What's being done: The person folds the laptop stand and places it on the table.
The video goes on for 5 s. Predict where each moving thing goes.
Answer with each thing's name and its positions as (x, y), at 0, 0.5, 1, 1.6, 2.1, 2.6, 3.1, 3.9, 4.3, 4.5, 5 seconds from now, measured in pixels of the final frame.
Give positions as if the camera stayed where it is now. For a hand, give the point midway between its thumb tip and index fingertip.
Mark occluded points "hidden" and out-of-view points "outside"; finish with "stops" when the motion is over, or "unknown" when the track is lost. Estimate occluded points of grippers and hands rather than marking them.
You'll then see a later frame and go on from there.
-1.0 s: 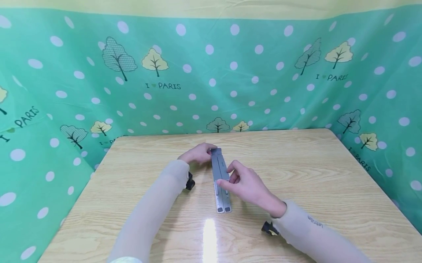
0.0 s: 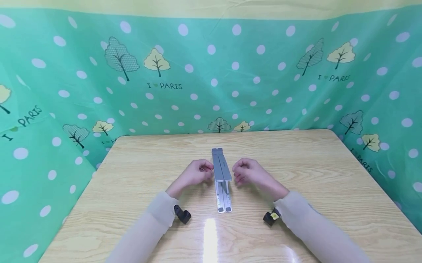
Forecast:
gray folding laptop stand: (222, 178) (222, 178) (222, 178) (223, 177) (222, 174) (221, 171) stops
left hand: (210, 174) (213, 183) (213, 184) (213, 184) (213, 178) stops
right hand: (231, 171) (225, 178) (225, 183) (225, 182) (224, 176) (225, 174) stops

